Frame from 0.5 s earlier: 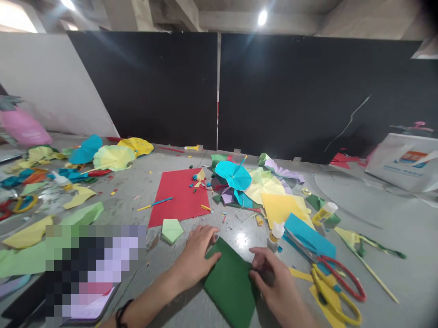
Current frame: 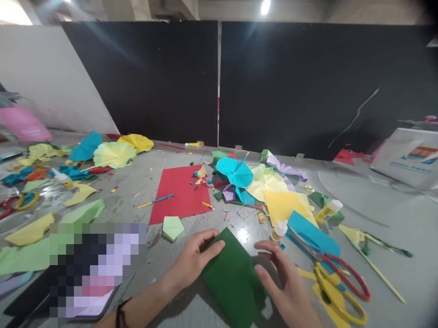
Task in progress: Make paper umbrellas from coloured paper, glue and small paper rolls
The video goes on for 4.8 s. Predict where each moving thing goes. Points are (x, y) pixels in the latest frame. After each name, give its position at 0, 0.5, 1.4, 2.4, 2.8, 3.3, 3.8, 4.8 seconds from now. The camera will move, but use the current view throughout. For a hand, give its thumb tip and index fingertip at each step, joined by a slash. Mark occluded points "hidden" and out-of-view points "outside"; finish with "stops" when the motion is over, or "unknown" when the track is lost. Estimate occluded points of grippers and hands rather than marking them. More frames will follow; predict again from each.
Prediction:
dark green folded paper: (233, 277) (235, 281) (235, 298) (233, 256) (231, 251) stops
left hand: (226, 240)/(222, 251) (226, 241)/(220, 256) (230, 247)/(214, 273) (219, 246)/(221, 233) (239, 312)/(247, 312) (241, 324)/outside (232, 321)/(239, 317) (235, 316)/(245, 313)
right hand: (259, 263)/(255, 252) (256, 264)/(256, 278) (254, 286)/(253, 294) (265, 265)/(269, 266) (241, 309)/(255, 302) outside/(249, 303) outside/(247, 296) (236, 316)/(245, 296)

